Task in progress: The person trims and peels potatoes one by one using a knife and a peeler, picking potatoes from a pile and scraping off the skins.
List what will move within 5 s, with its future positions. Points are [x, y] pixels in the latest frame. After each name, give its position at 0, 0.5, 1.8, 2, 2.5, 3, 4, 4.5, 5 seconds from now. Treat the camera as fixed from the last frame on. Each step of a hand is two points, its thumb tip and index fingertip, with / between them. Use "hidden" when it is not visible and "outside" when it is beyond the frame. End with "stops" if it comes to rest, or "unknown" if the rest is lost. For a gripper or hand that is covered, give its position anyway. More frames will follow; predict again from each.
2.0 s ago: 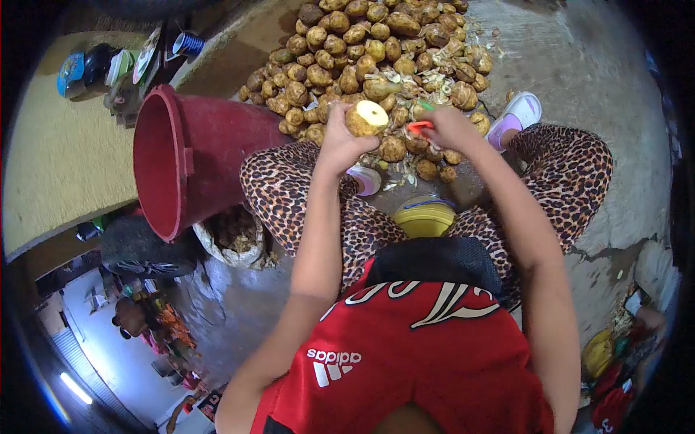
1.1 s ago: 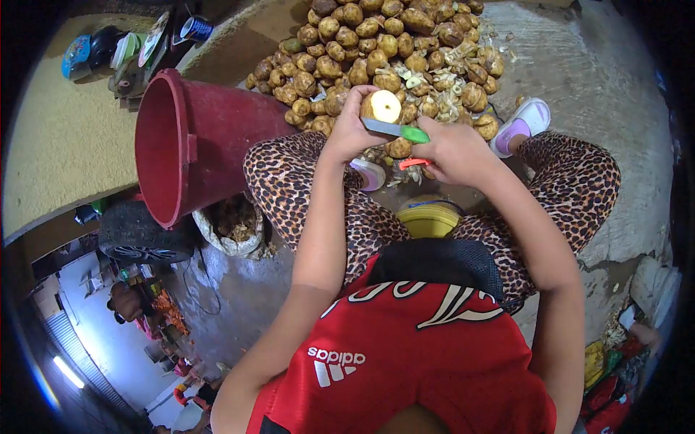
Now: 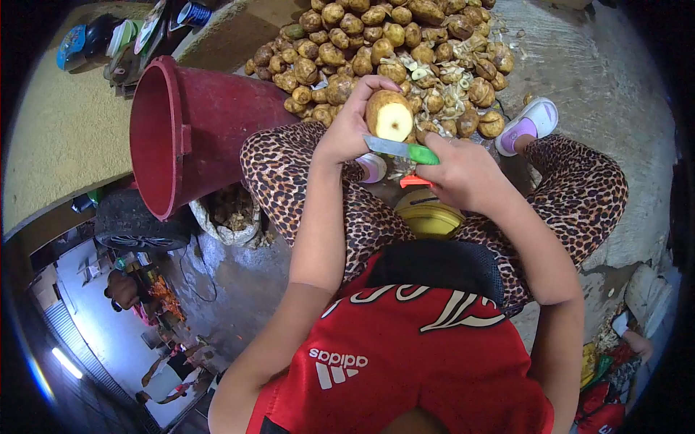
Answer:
partly peeled potato: [390, 116] [404, 100] [402, 98] [397, 96] [395, 95] [390, 92] [388, 94] [394, 87] [394, 99]
green-handled knife: [406, 151] [444, 107] [411, 117] [409, 115] [405, 114] [402, 108] [404, 104] [414, 98] [413, 109]
orange plastic peeler: [416, 182] [435, 147] [419, 153] [418, 146] [414, 145] [408, 141] [410, 138] [416, 134] [423, 140]
left hand: [407, 142]/[396, 90] [407, 120]/[389, 81] [384, 82]/[403, 82] [379, 81]/[402, 83] [373, 84]/[390, 81] [367, 77]/[379, 74] [372, 74]/[383, 79] [369, 70]/[384, 68] [415, 125]/[402, 95]
right hand: [435, 180]/[428, 172] [441, 151]/[442, 140] [430, 152]/[430, 143] [432, 145]/[431, 138] [425, 143]/[421, 138] [424, 144]/[416, 134] [424, 139]/[421, 128] [428, 140]/[425, 132] [436, 138]/[431, 131]

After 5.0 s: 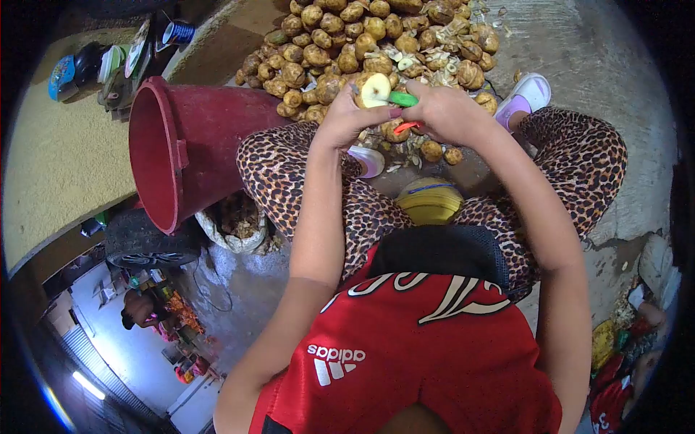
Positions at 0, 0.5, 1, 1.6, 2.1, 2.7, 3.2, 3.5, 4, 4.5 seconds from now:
partly peeled potato: [372, 90] [369, 84] [374, 94] [372, 93] [372, 90] [368, 90] [372, 92] [375, 94] [354, 86] [340, 85]
green-handled knife: [393, 98] [392, 100] [397, 104] [399, 113] [391, 117] [383, 109] [390, 106] [395, 104] [391, 102] [383, 111]
orange plastic peeler: [407, 128] [395, 134] [407, 148] [414, 157] [405, 152] [398, 141] [406, 151] [411, 153] [462, 118] [467, 73]
left hand: [395, 113]/[381, 86] [388, 103]/[362, 68] [390, 121]/[375, 83] [393, 128]/[381, 80] [388, 123]/[375, 78] [385, 117]/[372, 81] [388, 120]/[382, 84] [389, 115]/[383, 93] [374, 104]/[358, 82] [366, 100]/[342, 75]
right hand: [420, 124]/[414, 118] [408, 135]/[406, 128] [409, 149]/[408, 140] [425, 159]/[420, 149] [418, 151]/[416, 146] [409, 140]/[402, 134] [404, 154]/[403, 145] [407, 151]/[406, 139] [446, 94]/[436, 75] [460, 82]/[458, 57]

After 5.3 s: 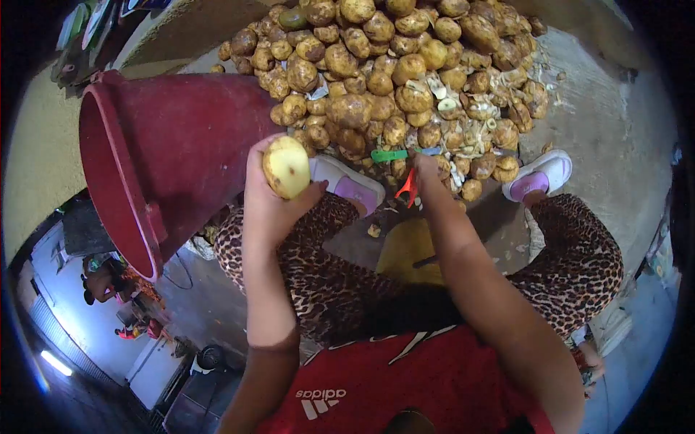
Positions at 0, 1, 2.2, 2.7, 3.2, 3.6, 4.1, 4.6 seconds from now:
partly peeled potato: [286, 166] [377, 220] [467, 199] [472, 210] [470, 220] [472, 214] [474, 207] [476, 231]
green-handled knife: [402, 154] [464, 317] [491, 243] [492, 225] [490, 240] [491, 229] [492, 214] [509, 280]
orange plastic peeler: [408, 189] [490, 324] hidden hidden [524, 283] [526, 290] [528, 300] [530, 311]
left hand: [323, 183]/[282, 138] [408, 268]/[411, 206] [477, 243]/[466, 175] [482, 256]/[469, 186] [480, 267]/[466, 198] [474, 267]/[471, 202] [476, 257]/[470, 190] [467, 277]/[489, 204]
right hand: [409, 150]/[415, 160] [456, 295]/[450, 289] [487, 249]/[492, 236] [488, 227]/[492, 211] [468, 258]/[468, 254] [489, 231]/[495, 218] [483, 222]/[491, 210] [485, 294]/[489, 290]

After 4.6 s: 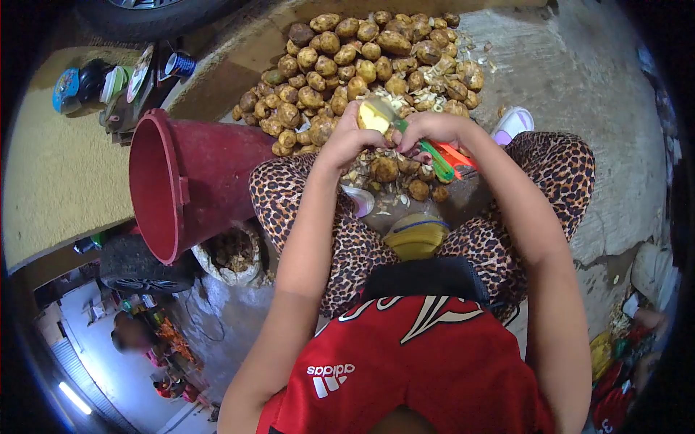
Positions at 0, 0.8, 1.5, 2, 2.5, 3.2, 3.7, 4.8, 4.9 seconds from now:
partly peeled potato: [375, 116] [369, 109] [367, 106] [367, 107] [371, 107] [375, 110] [365, 106] [379, 117] [379, 118]
green-handled knife: [403, 127] [390, 134] [388, 129] [385, 128] [391, 123] [398, 131] stops
orange plastic peeler: [453, 157] hidden hidden hidden hidden [449, 165] [458, 164] [449, 174] [448, 172]
left hand: [383, 142]/[379, 105] [388, 139]/[373, 98] [386, 135]/[366, 95] [381, 132]/[366, 94] [386, 130]/[369, 98] [390, 133]/[367, 99] [377, 133]/[369, 93] [380, 146]/[383, 97] [381, 148]/[386, 99]
right hand: [402, 149]/[408, 151] [402, 144]/[407, 141] [400, 141]/[406, 139] [395, 139]/[402, 138] [397, 132]/[403, 132] [393, 152]/[400, 154] [404, 155]/[413, 152] [395, 157]/[405, 155] [395, 157]/[405, 156]

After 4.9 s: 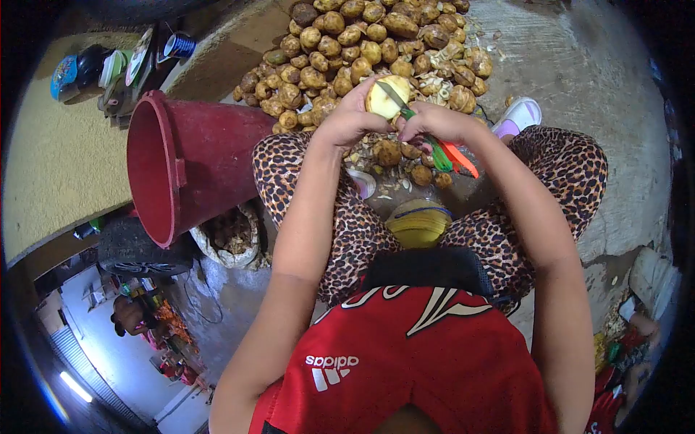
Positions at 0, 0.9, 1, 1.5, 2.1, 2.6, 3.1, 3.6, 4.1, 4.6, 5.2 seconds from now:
partly peeled potato: [388, 98] [383, 93] [383, 91] [376, 79] [384, 79] [386, 82] [372, 80] [382, 86] [386, 96] [384, 88] [385, 79]
green-handled knife: [407, 112] [410, 108] [410, 106] [398, 105] [404, 99] [412, 98] [426, 72] [408, 104] [408, 113] [409, 105] [402, 95]
orange plastic peeler: [457, 157] [468, 149] [469, 147] [466, 153] [464, 159] [457, 143] [460, 131] [464, 146] [463, 152] [466, 149] hidden
left hand: [389, 129]/[395, 79] [386, 120]/[386, 77] [387, 120]/[390, 77] [388, 109]/[382, 73] [397, 105]/[384, 64] [394, 109]/[391, 70] [371, 89]/[376, 65] [374, 104]/[389, 74] [379, 113]/[394, 80] [377, 107]/[392, 73] [385, 101]/[388, 70]
right hand: [403, 139]/[413, 138] [406, 131]/[417, 130] [408, 131]/[420, 131] [409, 118]/[412, 111] [405, 110]/[410, 108] [408, 121]/[414, 121] [412, 85]/[418, 96] [414, 126]/[425, 129] [415, 135]/[427, 135] [411, 128]/[418, 131] [408, 107]/[419, 108]

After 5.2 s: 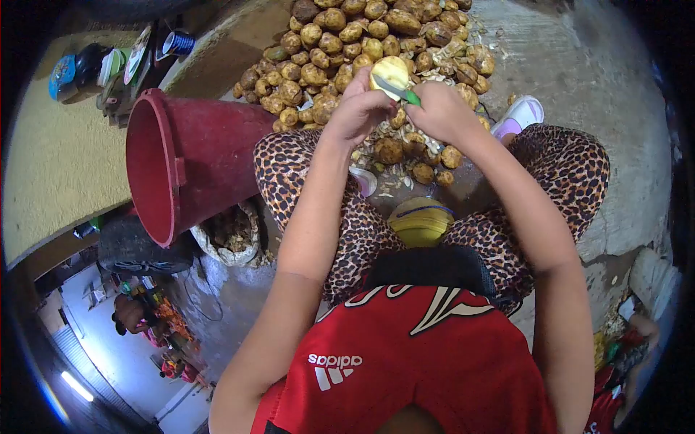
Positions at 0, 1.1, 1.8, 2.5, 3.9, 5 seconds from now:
partly peeled potato: [389, 78] [379, 86] [393, 126] [397, 150] [404, 126] [403, 125]
green-handled knife: [406, 94] [429, 78] [456, 63] [515, 48] [484, 78] [500, 62]
orange plastic peeler: hidden [465, 137] [453, 111] [433, 108] [466, 46] [480, 25]
left hand: [389, 101]/[392, 68] [375, 69]/[383, 67] [394, 143]/[419, 117] [397, 168]/[423, 135] [417, 144]/[409, 107] [411, 152]/[420, 121]
right hand: [412, 106]/[423, 107] [421, 91]/[428, 99] [456, 60]/[446, 71] [510, 23]/[494, 25] [471, 30]/[466, 30] [483, 7]/[479, 7]

